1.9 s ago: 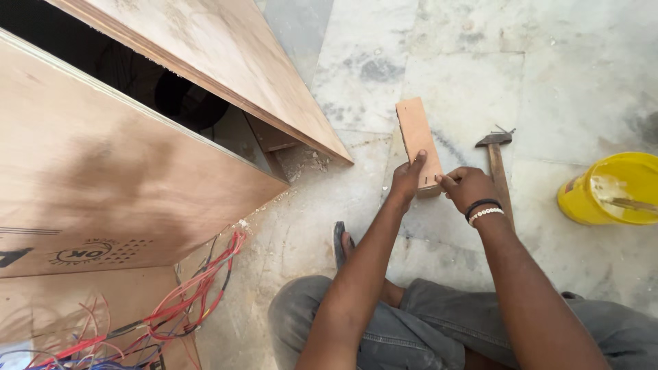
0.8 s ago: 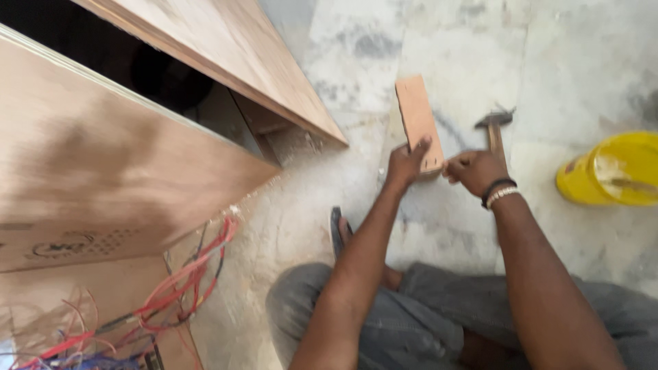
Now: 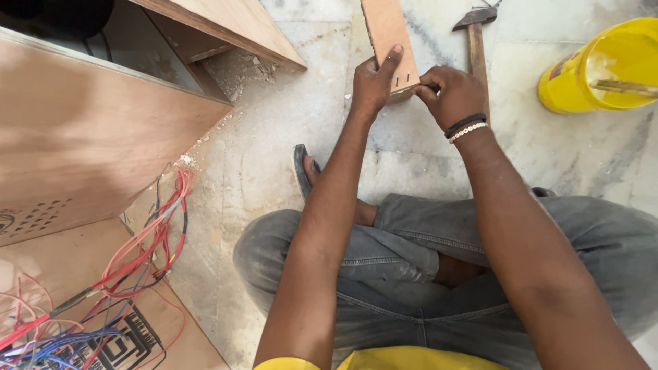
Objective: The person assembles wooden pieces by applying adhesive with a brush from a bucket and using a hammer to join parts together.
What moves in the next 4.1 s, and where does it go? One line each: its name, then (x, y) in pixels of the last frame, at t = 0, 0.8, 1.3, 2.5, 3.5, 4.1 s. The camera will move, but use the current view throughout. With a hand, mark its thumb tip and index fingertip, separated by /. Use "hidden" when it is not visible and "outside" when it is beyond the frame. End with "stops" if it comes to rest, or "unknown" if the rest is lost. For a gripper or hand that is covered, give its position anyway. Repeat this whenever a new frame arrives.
stacked plywood block with nails: (389, 39) (382, 25) (386, 25) (384, 21) (406, 58) (405, 54)
wooden-handled hammer: (478, 62) (482, 46) (465, 125) (496, 116) (480, 129) (483, 150)
left hand: (398, 48)/(402, 61) (399, 42)/(397, 54) (400, 37)/(397, 55) (398, 36)/(393, 42) (407, 45)/(408, 63) (407, 44)/(407, 63)
right hand: (415, 90)/(424, 87) (470, 64)/(470, 64) (466, 167)/(465, 153) (479, 149)/(467, 126) (486, 172)/(483, 139) (517, 172)/(493, 138)

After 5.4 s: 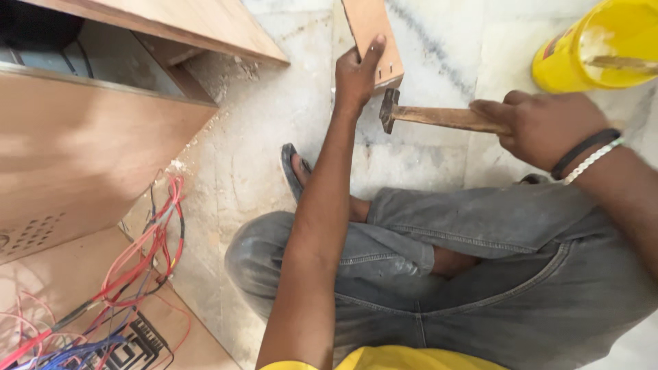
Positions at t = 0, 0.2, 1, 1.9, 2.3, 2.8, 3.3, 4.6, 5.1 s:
stacked plywood block with nails: (371, 33) (367, 22) (366, 24) (361, 16) stops
wooden-handled hammer: (473, 121) (479, 120) (476, 124) (477, 120) (466, 114) (461, 110) (476, 94) (410, 41) (418, 33)
right hand: (503, 132)/(477, 104) (501, 134)/(473, 104) (492, 139)/(469, 108) (495, 135)/(473, 105) (493, 130)/(471, 100) (484, 129)/(466, 94) (492, 128)/(491, 84) (397, 64)/(403, 62) (401, 58)/(407, 57)

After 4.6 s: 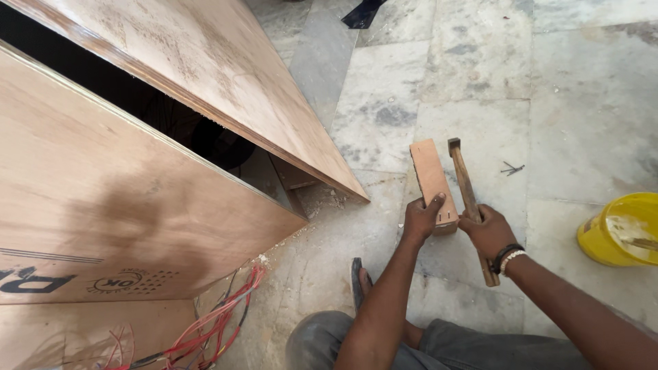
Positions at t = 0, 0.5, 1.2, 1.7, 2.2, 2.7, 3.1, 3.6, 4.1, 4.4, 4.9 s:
stacked plywood block with nails: (433, 183) (434, 183) (434, 183) (433, 183) (433, 182) (434, 183) (434, 183) (435, 184) (440, 182) (449, 201) (464, 219)
wooden-handled hammer: (471, 206) (478, 201) (471, 217) (471, 210) (473, 210) (474, 210) (474, 208) (477, 208) (534, 219) (512, 267) (567, 295)
left hand: (442, 195)/(443, 204) (443, 194)/(444, 204) (443, 194)/(443, 203) (443, 194)/(443, 204) (444, 194)/(444, 204) (444, 194)/(444, 207) (443, 194)/(444, 205) (444, 194)/(444, 205) (455, 196)/(449, 211) (452, 194)/(456, 205) (458, 202)/(449, 204)
right hand: (460, 221)/(466, 220) (463, 217)/(468, 217) (458, 228)/(464, 229) (459, 223)/(464, 223) (462, 224)/(465, 220) (461, 223)/(467, 221) (463, 222)/(466, 221) (467, 222)/(469, 220) (520, 255)/(512, 244) (507, 303)/(510, 294) (520, 293)/(525, 277)

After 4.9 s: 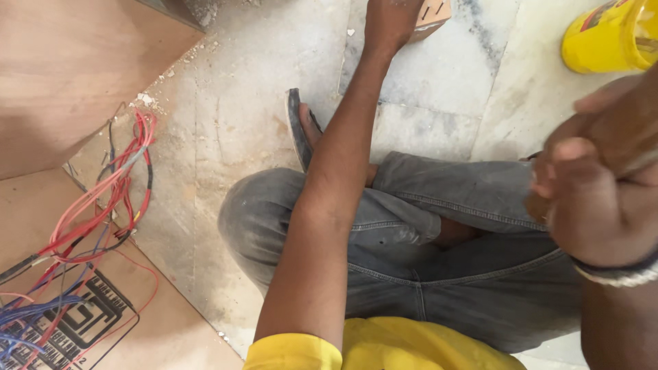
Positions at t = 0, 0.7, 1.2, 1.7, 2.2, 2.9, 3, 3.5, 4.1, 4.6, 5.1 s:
stacked plywood block with nails: (430, 14) (432, 8) (430, 9) outside outside outside outside outside outside (431, 4) (429, 3)
wooden-handled hammer: (622, 128) (502, 116) (443, 140) (446, 126) (430, 133) (435, 129) (437, 128) (447, 136) (505, 86) (478, 128) (427, 133)
left hand: outside outside outside/(410, 6) outside outside outside outside outside outside outside outside/(409, 5)
right hand: (549, 129)/(557, 104) (491, 159)/(485, 144) (439, 161)/(426, 155) (443, 143)/(426, 137) (428, 151)/(410, 146) (433, 140)/(414, 136) (435, 139)/(415, 136) (440, 158)/(425, 150) (488, 125)/(484, 111) (473, 170)/(464, 155) (422, 157)/(412, 149)

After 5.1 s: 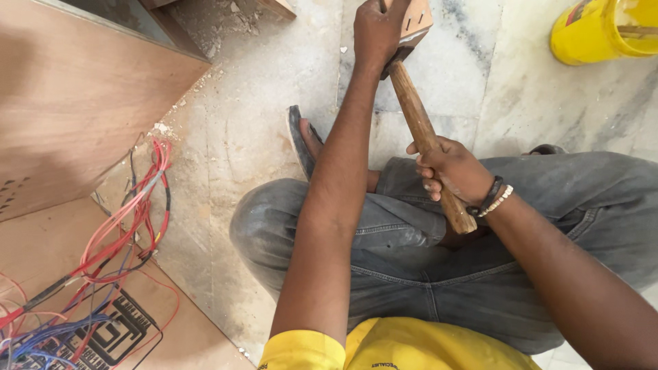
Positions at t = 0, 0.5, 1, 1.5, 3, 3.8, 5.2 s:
stacked plywood block with nails: (414, 16) (413, 14) (411, 13) (412, 16) (409, 10) (394, 5) (415, 22)
wooden-handled hammer: (425, 136) (428, 127) (426, 128) (429, 128) (441, 123) (445, 127) (552, 73)
right hand: (421, 158)/(412, 152) (424, 153)/(416, 147) (423, 151)/(414, 146) (424, 152)/(415, 146) (434, 147)/(426, 140) (437, 149)/(429, 143) (528, 125)/(517, 107)

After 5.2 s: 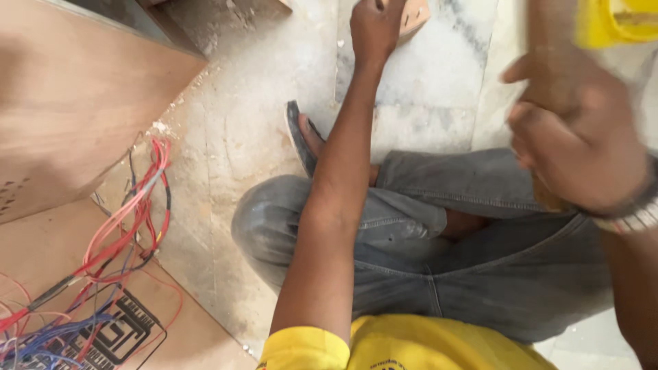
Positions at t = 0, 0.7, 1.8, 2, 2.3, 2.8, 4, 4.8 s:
stacked plywood block with nails: (412, 14) (412, 19) outside (406, 0) outside outside outside outside
wooden-handled hammer: (550, 62) (473, 92) (470, 100) (475, 94) (624, 56) (570, 33) (527, 32) outside
left hand: outside/(387, 17) outside/(387, 19) outside outside outside/(405, 3) outside/(406, 3) outside outside/(376, 0)
right hand: (527, 115)/(516, 96) (481, 122)/(483, 113) (465, 141)/(459, 134) (467, 135)/(464, 125) (496, 112)/(493, 105) (495, 116)/(493, 113) (502, 98)/(506, 89) outside

